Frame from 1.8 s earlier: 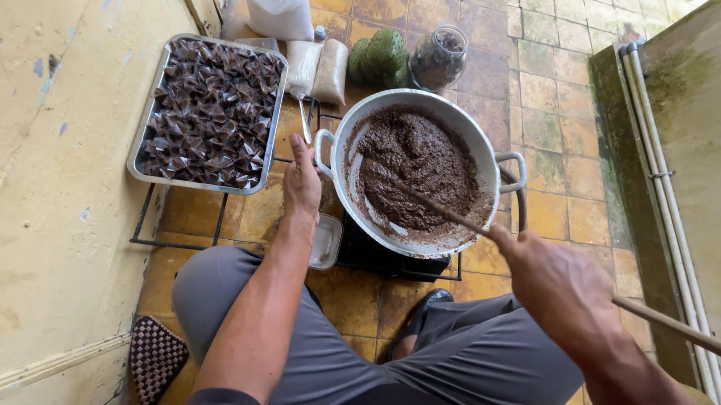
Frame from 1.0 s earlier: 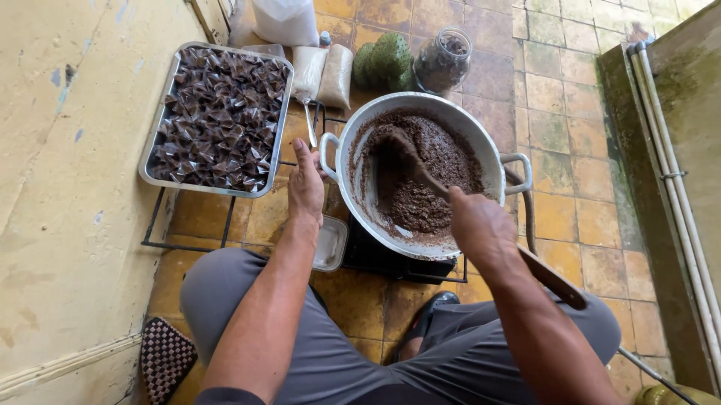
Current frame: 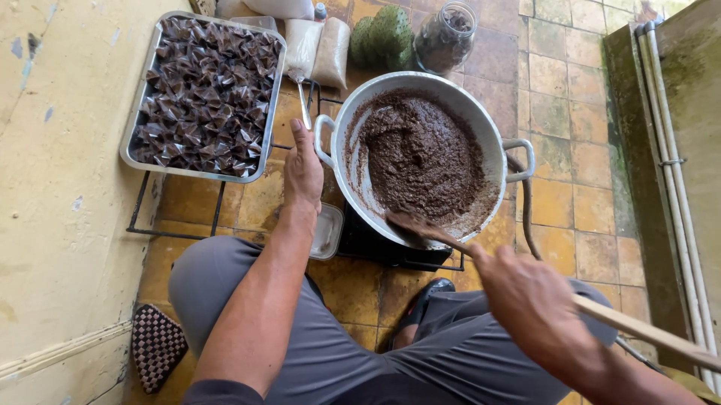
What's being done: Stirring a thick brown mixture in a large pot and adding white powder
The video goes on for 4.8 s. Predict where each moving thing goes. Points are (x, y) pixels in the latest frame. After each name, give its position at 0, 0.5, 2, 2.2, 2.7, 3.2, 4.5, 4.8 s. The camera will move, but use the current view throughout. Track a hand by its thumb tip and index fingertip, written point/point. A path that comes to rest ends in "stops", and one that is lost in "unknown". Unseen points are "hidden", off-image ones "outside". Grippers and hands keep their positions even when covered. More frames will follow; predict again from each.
long wooden spatula: (496, 263) (475, 206) (492, 220) (485, 202) (526, 208) (528, 245) (532, 209) (517, 237)
right hand: (497, 265)/(484, 249) (481, 212)/(465, 194) (483, 219)/(471, 205) (492, 212)/(476, 197) (526, 205)/(515, 197) (558, 258)/(518, 233) (534, 208)/(525, 189) (521, 244)/(493, 220)

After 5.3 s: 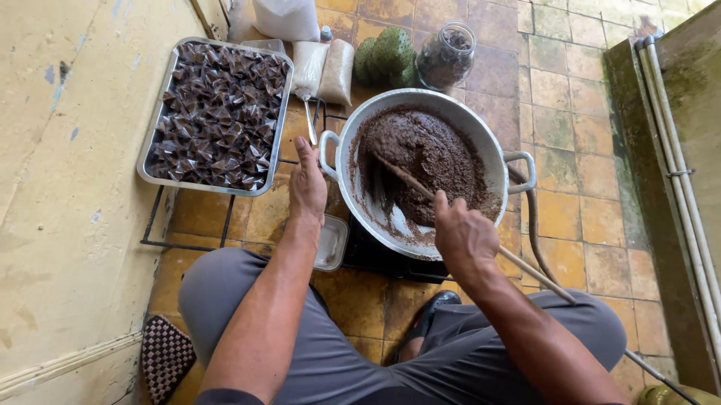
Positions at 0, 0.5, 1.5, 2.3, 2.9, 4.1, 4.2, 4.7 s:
long wooden spatula: (456, 216) (494, 219) (539, 250) (543, 218) (569, 214) (529, 214) (530, 216) (575, 216)
right hand: (451, 223)/(445, 202) (488, 220)/(481, 209) (520, 246)/(512, 228) (514, 204)/(502, 186) (556, 213)/(535, 181) (503, 203)/(491, 188) (506, 206)/(491, 190) (547, 215)/(525, 189)

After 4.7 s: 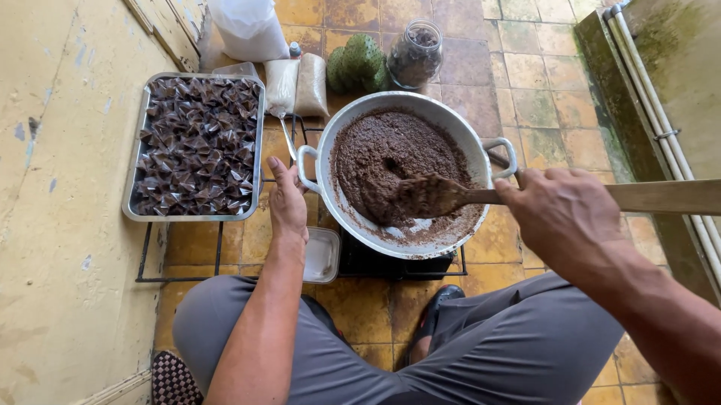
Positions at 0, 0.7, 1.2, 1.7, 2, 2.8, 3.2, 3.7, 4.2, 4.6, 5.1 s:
long wooden spatula: (552, 197) (511, 200) (516, 197) (558, 184) (544, 162) (513, 167) (543, 177) (551, 205) (496, 184) (516, 180) (563, 193)
right hand: (525, 200)/(501, 176) (488, 198)/(481, 188) (495, 192)/(479, 178) (532, 169)/(525, 155) (523, 154)/(515, 148) (487, 164)/(473, 159) (518, 172)/(499, 158) (531, 192)/(521, 187) (467, 179)/(461, 166) (490, 175)/(475, 168) (537, 180)/(523, 166)

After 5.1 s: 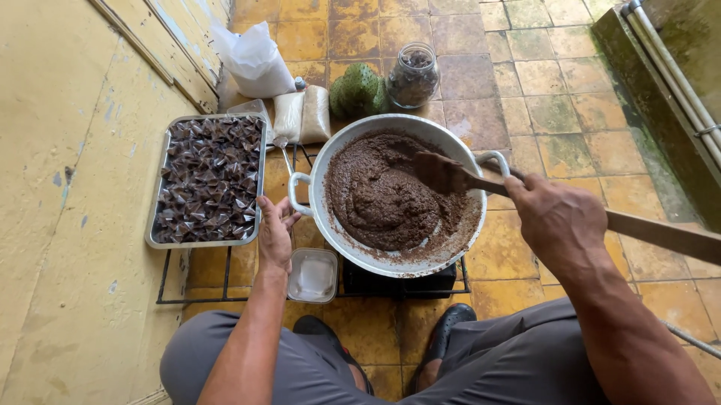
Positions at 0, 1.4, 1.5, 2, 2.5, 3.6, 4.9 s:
long wooden spatula: (552, 204) (510, 222) (519, 221) (552, 160) (480, 170) (574, 198) (542, 223)
left hand: (258, 203)/(294, 196) (240, 252)/(282, 236) (229, 270)/(277, 248) (123, 321)/(223, 272) (164, 230)/(254, 214) (290, 199)/(299, 206) (293, 207)/(294, 198)
right hand: (523, 192)/(509, 178) (486, 211)/(461, 199) (494, 210)/(467, 197) (518, 154)/(504, 145) (458, 164)/(436, 161) (555, 212)/(553, 212) (510, 217)/(485, 206)

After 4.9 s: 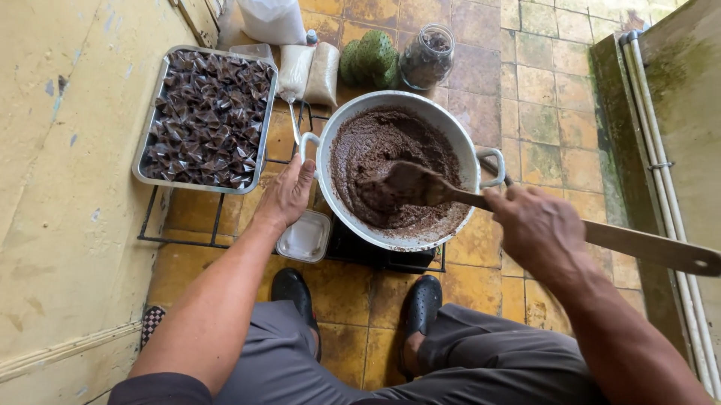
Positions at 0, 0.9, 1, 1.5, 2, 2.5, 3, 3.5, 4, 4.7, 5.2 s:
long wooden spatula: (535, 218) (488, 209) (491, 209) (521, 213) (540, 219) (487, 186) (518, 209) (547, 221) (492, 187) (541, 211) (525, 188)
right hand: (509, 208)/(488, 195) (466, 205)/(458, 189) (472, 202)/(459, 186) (501, 201)/(477, 186) (526, 212)/(531, 231) (472, 184)/(462, 173) (494, 202)/(475, 186) (527, 217)/(525, 232) (474, 188)/(464, 175) (507, 202)/(494, 187) (511, 194)/(507, 189)

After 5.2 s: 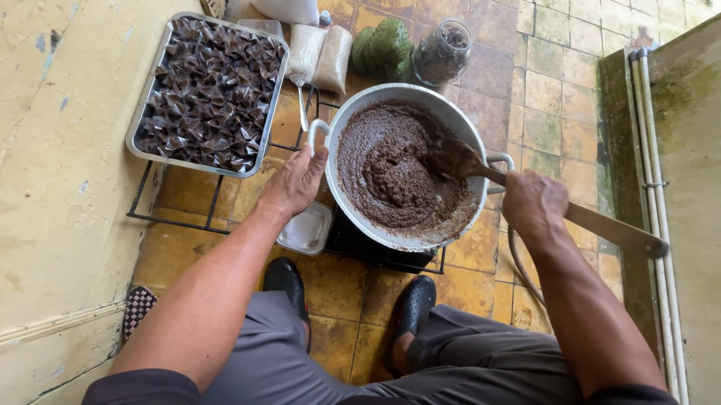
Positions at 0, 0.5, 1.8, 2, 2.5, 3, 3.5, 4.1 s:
long wooden spatula: (532, 195) (500, 184) (496, 189) (501, 193) (529, 192) (493, 181) (505, 191) (579, 218)
right hand: (517, 199)/(514, 195) (481, 177)/(467, 167) (476, 189)/(470, 172) (482, 189)/(469, 172) (508, 184)/(493, 170) (480, 182)/(471, 164) (485, 191)/(469, 176) (556, 215)/(545, 209)

